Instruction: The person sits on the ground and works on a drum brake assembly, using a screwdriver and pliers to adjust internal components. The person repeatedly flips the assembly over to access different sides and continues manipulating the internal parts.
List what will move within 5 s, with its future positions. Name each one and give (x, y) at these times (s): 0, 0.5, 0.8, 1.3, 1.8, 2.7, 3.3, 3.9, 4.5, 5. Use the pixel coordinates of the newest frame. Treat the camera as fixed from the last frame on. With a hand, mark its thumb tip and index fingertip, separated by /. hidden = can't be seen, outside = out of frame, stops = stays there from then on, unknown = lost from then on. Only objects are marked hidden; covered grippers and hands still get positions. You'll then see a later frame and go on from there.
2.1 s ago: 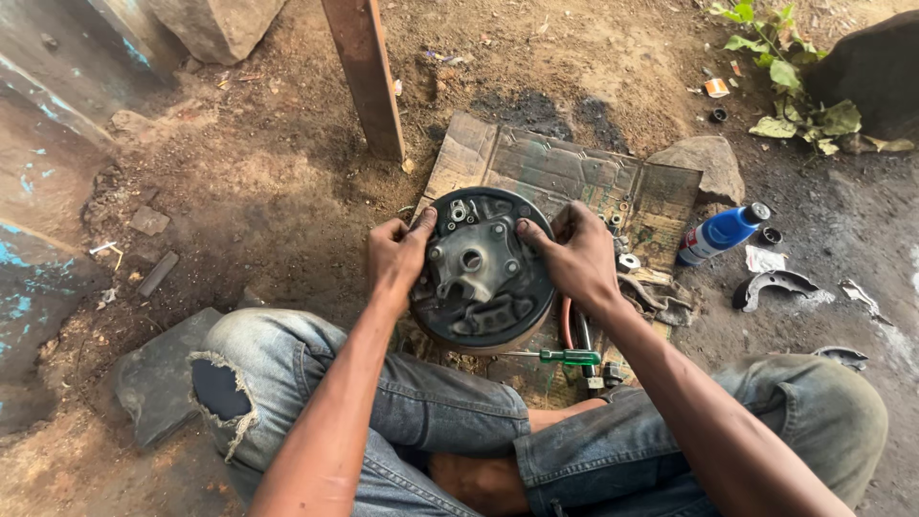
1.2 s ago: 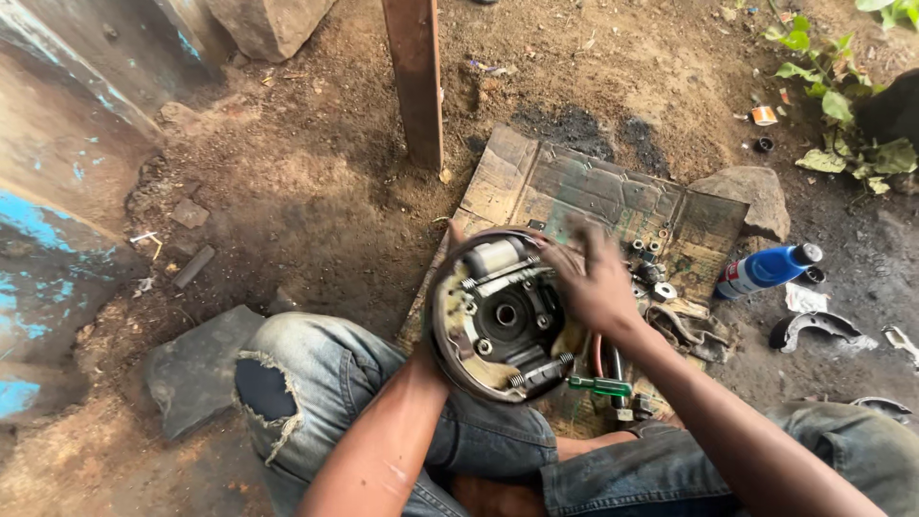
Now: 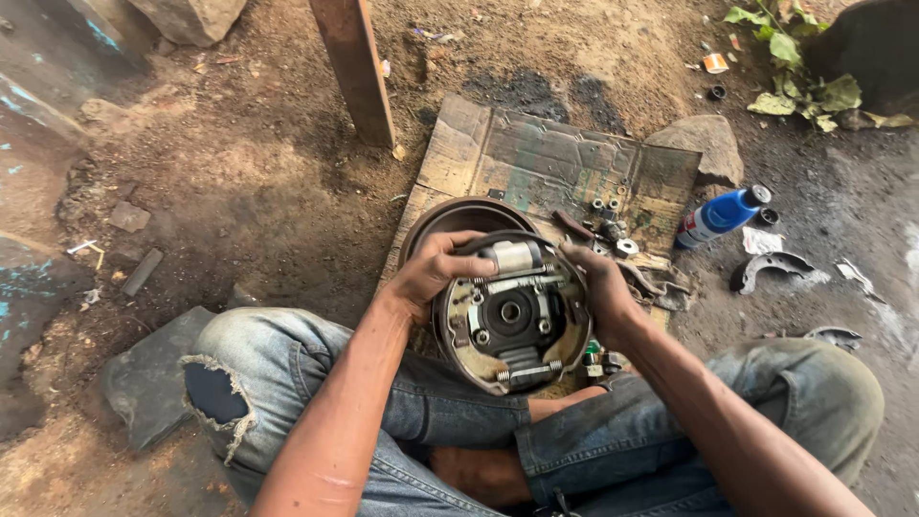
drum brake backing plate assembly with shoes: (511, 312) (530, 362) (533, 376) (545, 378) (545, 381) (542, 377) (540, 379) (529, 377) stops
red-handled pliers: (560, 306) (560, 306) (560, 306) (589, 262) (599, 263) (664, 274) (666, 328) (616, 444) (564, 480) (628, 475)
left hand: (487, 273)/(505, 249) (514, 262)/(535, 307) (530, 280)/(535, 313) (543, 293)/(547, 319) (544, 290)/(549, 319) (540, 287)/(549, 315) (537, 289)/(543, 315) (528, 289)/(535, 313) stops
right hand: (569, 243)/(551, 269) (566, 282)/(575, 272) (567, 293)/(552, 302) (567, 282)/(609, 265) (587, 271)/(613, 279) (667, 281)/(672, 279) (670, 342)/(653, 320) (673, 475)/(595, 430) (596, 496)/(576, 468) (688, 483)/(632, 454)

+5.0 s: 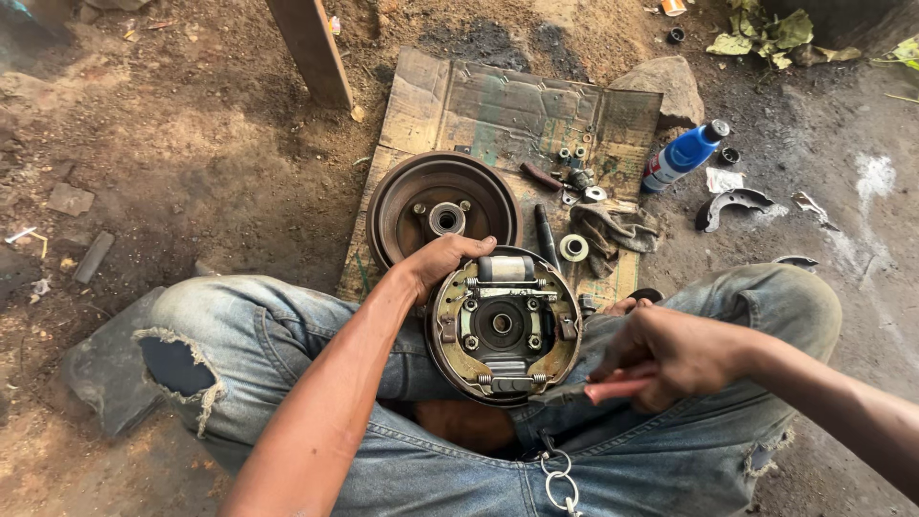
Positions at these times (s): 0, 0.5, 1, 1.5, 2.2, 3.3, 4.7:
drum brake backing plate assembly with shoes: (503, 325) (494, 297) (487, 302) (488, 301) (474, 282) (433, 213) (429, 215)
red-handled pliers: (592, 391) (624, 244) (609, 263) (608, 234) (548, 234) stops
left hand: (493, 239)/(501, 267) (449, 232)/(467, 227) (441, 235)/(462, 225) (445, 238)/(463, 230) (412, 238)/(433, 207) (399, 190)/(383, 160) (388, 202)/(382, 176)
right hand: (652, 403)/(601, 385) (635, 285)/(620, 239) (614, 313)/(601, 255) (612, 319)/(596, 273) (515, 325)/(510, 227) (439, 243)/(450, 187) (458, 190)/(479, 151)

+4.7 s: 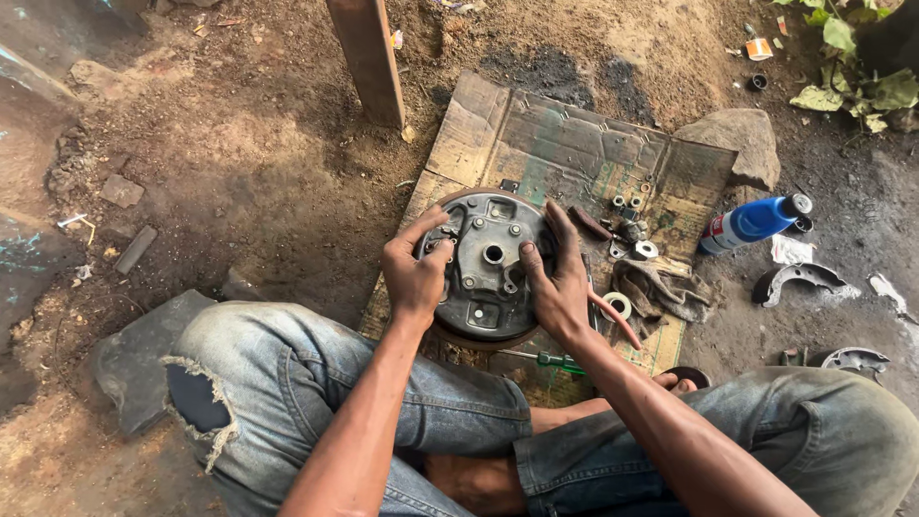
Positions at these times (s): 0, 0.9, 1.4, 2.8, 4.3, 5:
drum brake backing plate assembly with shoes: (488, 264) (494, 268) (495, 266) (525, 263) (508, 231) (512, 269)
rusty brake drum: (482, 342) (482, 342) (482, 342) (482, 342) (542, 135) (518, 139)
left hand: (447, 244)/(444, 215) (445, 231)/(451, 228) (453, 227)/(451, 222) (466, 215)/(460, 192) (515, 153)/(487, 153) (491, 234)/(481, 226)
right hand: (525, 246)/(552, 204) (547, 248)/(558, 216) (544, 242)/(556, 205) (580, 241)/(570, 235) (508, 274)/(525, 219) (496, 358)/(466, 266)

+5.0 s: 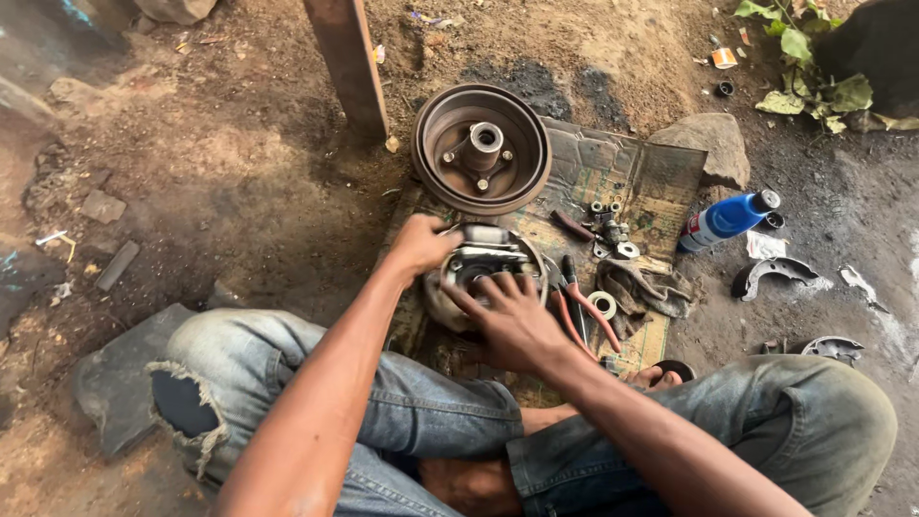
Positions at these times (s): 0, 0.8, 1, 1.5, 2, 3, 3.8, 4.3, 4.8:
drum brake backing plate assembly with shoes: (485, 276) (482, 297) (490, 293) (471, 281) (486, 262) stops
red-handled pliers: (574, 297) (577, 276) (588, 243) (585, 243) (616, 271) stops
green-handled screwdriver: (545, 362) (545, 362) (545, 362) (545, 362) (591, 290) (562, 222) (538, 221) (534, 223) (530, 226)
left hand: (464, 242)/(455, 235) (442, 294)/(448, 258) (452, 286)/(461, 257) (441, 264)/(441, 232) (462, 236)/(463, 206) (471, 247)/(455, 197) (464, 242)/(456, 197) stops
right hand: (473, 364)/(439, 274) (580, 290)/(611, 283) (591, 284)/(612, 261) (593, 265)/(605, 233) (598, 307)/(593, 294) (574, 238)/(568, 217) (556, 236)/(541, 218) (551, 234)/(532, 226) (547, 239)/(531, 217)

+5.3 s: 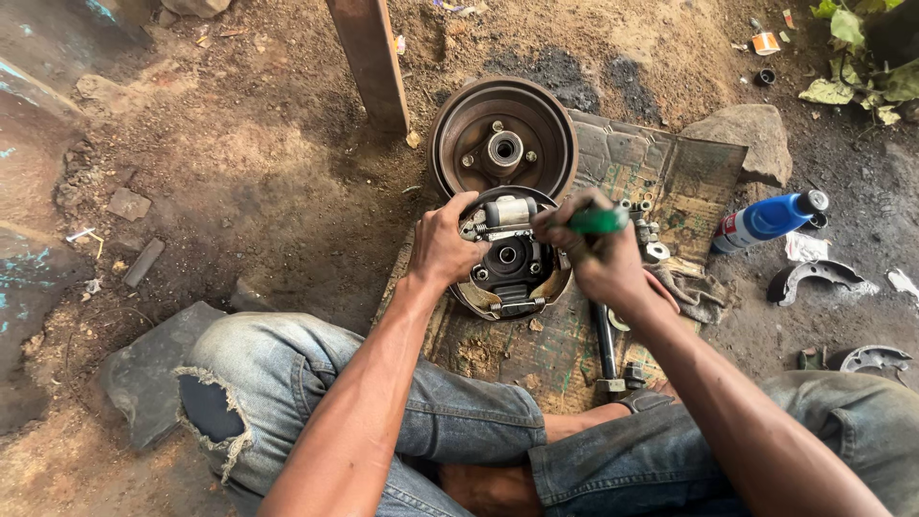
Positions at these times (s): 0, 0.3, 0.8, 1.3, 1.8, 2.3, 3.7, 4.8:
red-handled pliers: (661, 292) (661, 292) (661, 292) (661, 292) (661, 292) (661, 292) (661, 292) (623, 293)
green-handled screwdriver: (577, 223) (575, 238) (574, 239) (570, 238) (573, 239) (572, 236) (549, 269) (565, 331)
left hand: (488, 236)/(480, 194) (492, 237)/(480, 192) (482, 236)/(487, 203) (488, 241)/(486, 201) (486, 247)/(485, 198) (486, 245)/(486, 198) (518, 279)/(546, 214) (546, 314)/(566, 317)
right hand: (553, 229)/(559, 222) (549, 242)/(559, 234) (550, 245)/(561, 235) (549, 247)/(556, 222) (548, 257)/(565, 210) (550, 251)/(558, 227) (532, 274)/(545, 234) (614, 286)/(649, 298)

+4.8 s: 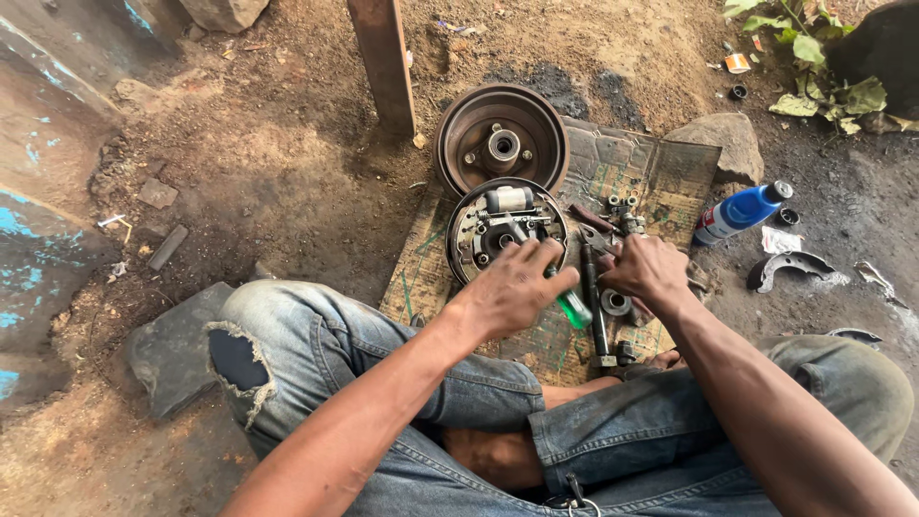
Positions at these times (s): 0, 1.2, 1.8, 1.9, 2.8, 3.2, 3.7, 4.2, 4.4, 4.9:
red-handled pliers: (610, 251) (617, 261) (630, 297) (633, 288) (597, 313) (600, 320) (593, 300) (587, 300) (594, 304) (599, 247)
green-handled screwdriver: (560, 293) (544, 269) (549, 281) (550, 280) (548, 283) (549, 282) (546, 276) (543, 280) (543, 277) (504, 239)
left hand: (543, 278)/(560, 280) (527, 262)/(551, 254) (530, 268)/(555, 260) (534, 269)/(557, 261) (526, 273)/(553, 263) (526, 272)/(551, 262) (527, 271)/(550, 261) (525, 268)/(550, 259) (520, 267)/(547, 257) (517, 245)/(523, 245)
right hand: (605, 268)/(636, 278) (624, 277)/(638, 271) (632, 294)/(638, 278) (633, 292)/(639, 275) (613, 297)/(619, 298) (612, 297)/(619, 298) (621, 296)/(621, 288) (611, 293)/(619, 288) (614, 296)/(619, 289) (585, 282)/(608, 281)

